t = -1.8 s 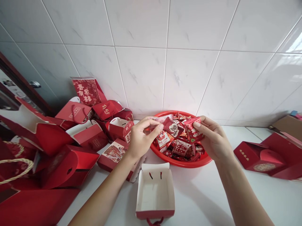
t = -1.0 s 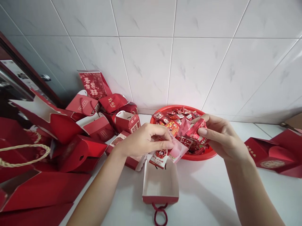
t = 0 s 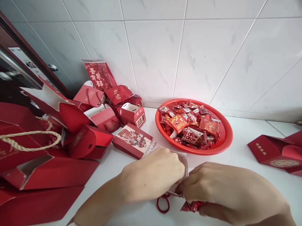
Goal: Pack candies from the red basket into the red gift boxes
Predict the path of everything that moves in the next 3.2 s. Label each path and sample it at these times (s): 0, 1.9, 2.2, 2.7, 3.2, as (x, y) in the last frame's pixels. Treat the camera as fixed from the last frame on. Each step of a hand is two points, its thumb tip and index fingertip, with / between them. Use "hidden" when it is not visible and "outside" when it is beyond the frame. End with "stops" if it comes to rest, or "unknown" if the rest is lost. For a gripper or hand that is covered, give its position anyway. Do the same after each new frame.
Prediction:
small red gift box with cord loop: (177, 176) (170, 174) stops
red candy packet with green logo: (197, 205) (197, 200) (198, 155) (195, 131) (197, 162)
dark red candy packet with cream label: (187, 207) (187, 200) (179, 164) (174, 129) (173, 175)
left hand: (170, 174)/(169, 185) (160, 173)/(166, 183) (171, 157)/(174, 168) (179, 136)/(180, 136) (170, 167)/(166, 177)
right hand: (197, 212)/(190, 218) (196, 204)/(189, 210) (195, 163)/(194, 162) (195, 134)/(194, 133) (196, 169)/(194, 166)

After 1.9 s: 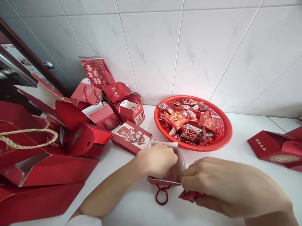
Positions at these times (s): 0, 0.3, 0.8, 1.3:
red candy packet with green logo: (194, 195) (195, 152) (193, 127) (194, 159)
dark red candy packet with cream label: (185, 195) (177, 161) (171, 126) (171, 172)
left hand: (158, 169)/(164, 179) (168, 153)/(172, 164) (176, 132)/(177, 132) (168, 164)/(164, 173)
right hand: (193, 199)/(186, 205) (193, 159)/(191, 159) (192, 130)/(191, 129) (192, 165)/(190, 162)

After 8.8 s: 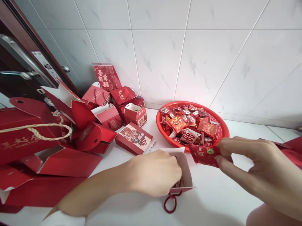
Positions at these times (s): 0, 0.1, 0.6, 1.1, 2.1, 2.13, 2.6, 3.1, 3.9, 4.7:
small red gift box with cord loop: (181, 173) (181, 173) (179, 173) (173, 177) (179, 176) (179, 176) (178, 175) (176, 178) stops
red candy packet with green logo: (205, 155) (204, 155) (205, 157) (204, 157) (203, 156) (203, 156) (203, 157) (192, 156) (187, 147) (180, 159)
left hand: (168, 182)/(163, 187) (166, 184)/(162, 189) (165, 184)/(165, 188) (168, 178)/(168, 181) (164, 186)/(168, 184) (164, 185)/(168, 184) (170, 190)/(172, 190) (176, 165)/(178, 165) (195, 162)/(194, 154) (170, 165)/(174, 160)
right hand: (220, 156)/(232, 171) (221, 156)/(234, 173) (219, 158)/(233, 175) (217, 158)/(232, 176) (216, 156)/(225, 173) (216, 156)/(225, 173) (216, 156)/(226, 175) (204, 156)/(216, 172) (186, 167)/(186, 141) (182, 164)/(174, 156)

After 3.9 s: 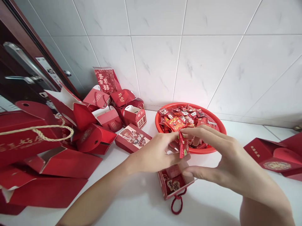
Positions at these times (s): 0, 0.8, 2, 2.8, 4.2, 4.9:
red candy packet with green logo: (183, 145) (177, 157) (170, 171) (170, 171) hidden hidden
left hand: (191, 159)/(191, 152) (168, 164)/(172, 159) (159, 163)/(173, 163) (165, 163)/(180, 160) (167, 185)/(175, 168) (180, 185)/(171, 158)
right hand: (182, 164)/(182, 139) (179, 162)/(172, 154) (189, 161)/(184, 165) (189, 169)/(191, 171) (185, 173)/(191, 156) (185, 179)/(178, 174)

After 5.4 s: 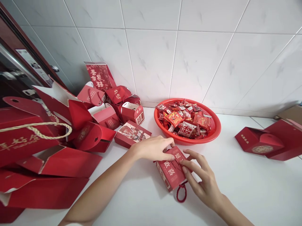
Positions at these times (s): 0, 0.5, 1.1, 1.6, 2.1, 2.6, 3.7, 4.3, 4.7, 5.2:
small red gift box with cord loop: (173, 168) (177, 170) (225, 145) (231, 133) (233, 134) (242, 134) (246, 135) stops
red gift box with couple illustration: (132, 135) (132, 135) (132, 135) (132, 135) (132, 135) (132, 135) (137, 145) (161, 147) (170, 152) (176, 152)
left hand: (175, 158)/(172, 150) (178, 159)/(174, 155) (187, 166)/(188, 147) (182, 163)/(185, 143) (175, 157)/(180, 138) (151, 124)/(155, 118) (150, 138)/(148, 135) (156, 139)/(160, 130) (164, 157)/(170, 152) (173, 152)/(169, 151)
right hand: (187, 166)/(180, 163) (180, 182)/(180, 168) (228, 145)/(232, 137) (239, 134)/(243, 122) (224, 137)/(219, 138) (226, 137)/(225, 141) (194, 154)/(195, 162) (176, 142)/(182, 154) (184, 141)/(184, 150) (184, 146)/(187, 150)

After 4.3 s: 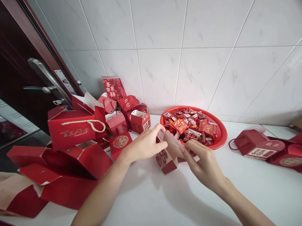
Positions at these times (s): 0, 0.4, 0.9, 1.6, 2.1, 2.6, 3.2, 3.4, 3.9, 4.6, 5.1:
red gift box with couple illustration: (168, 153) (177, 157) (182, 158) (184, 164) (185, 165) (183, 162) stops
red-orange candy packet: (207, 128) (207, 128) (207, 128) (207, 128) (206, 126) (208, 121) (205, 124) (205, 125) (207, 124) (208, 124) (211, 124)
small red and white candy: hidden hidden hidden hidden hidden hidden hidden hidden (185, 111) (203, 114) (216, 116)
left hand: (163, 144)/(167, 136) (170, 162)/(176, 157) (179, 157)/(176, 157) (175, 150)/(179, 157) (183, 149)/(183, 156) (179, 124)/(180, 125) (180, 115)/(183, 115) (184, 114)/(184, 115) (185, 112)/(184, 111) (204, 116)/(203, 112) (195, 112)/(188, 114)
right hand: (182, 148)/(188, 160) (189, 147)/(189, 156) (190, 152)/(193, 156) (202, 144)/(205, 149) (208, 128)/(209, 125) (207, 124)/(213, 124) (207, 125)/(206, 125) (205, 126)/(204, 126) (207, 123)/(206, 124) (208, 113)/(206, 116) (218, 113)/(219, 115)

